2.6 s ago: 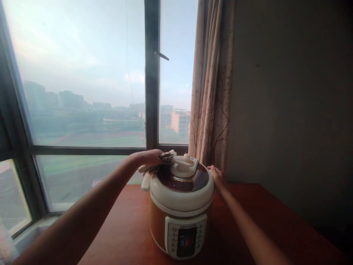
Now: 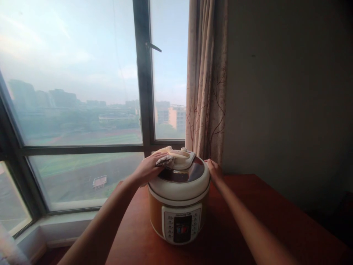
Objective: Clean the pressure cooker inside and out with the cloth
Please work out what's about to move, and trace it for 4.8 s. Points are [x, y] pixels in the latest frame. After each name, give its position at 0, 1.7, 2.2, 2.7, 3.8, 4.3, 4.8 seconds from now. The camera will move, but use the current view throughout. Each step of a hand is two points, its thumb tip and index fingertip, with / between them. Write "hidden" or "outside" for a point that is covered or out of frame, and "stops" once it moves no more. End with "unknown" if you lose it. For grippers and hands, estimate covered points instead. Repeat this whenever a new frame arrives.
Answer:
beige patterned cloth: hidden [163, 148] [173, 159] [187, 175] [170, 183] [239, 199] [214, 168]
right hand: [208, 159]/[203, 163] [208, 159]/[201, 163] [207, 159]/[202, 164] [207, 160]/[202, 165] [220, 174]/[214, 168] [235, 216]/[229, 193] [214, 188]/[212, 168]

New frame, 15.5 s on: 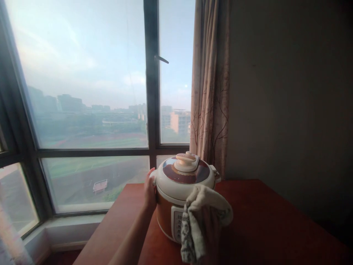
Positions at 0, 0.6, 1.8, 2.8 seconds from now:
beige patterned cloth: [203, 217] [202, 185] [194, 190] [200, 227]
right hand: [194, 237]/[193, 214] [198, 208]/[193, 182] [189, 210]/[184, 181] [195, 251]/[186, 229]

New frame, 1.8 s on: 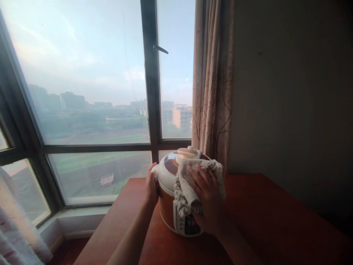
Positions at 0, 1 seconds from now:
beige patterned cloth: [196, 184] [201, 220]
right hand: [191, 204]/[185, 176] [197, 242]/[188, 222]

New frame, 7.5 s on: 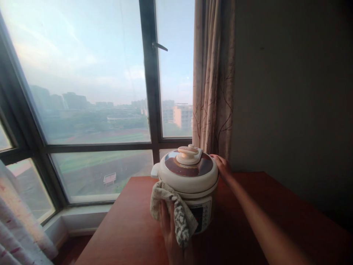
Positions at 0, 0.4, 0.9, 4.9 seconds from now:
beige patterned cloth: hidden [168, 164] [169, 182] [150, 220]

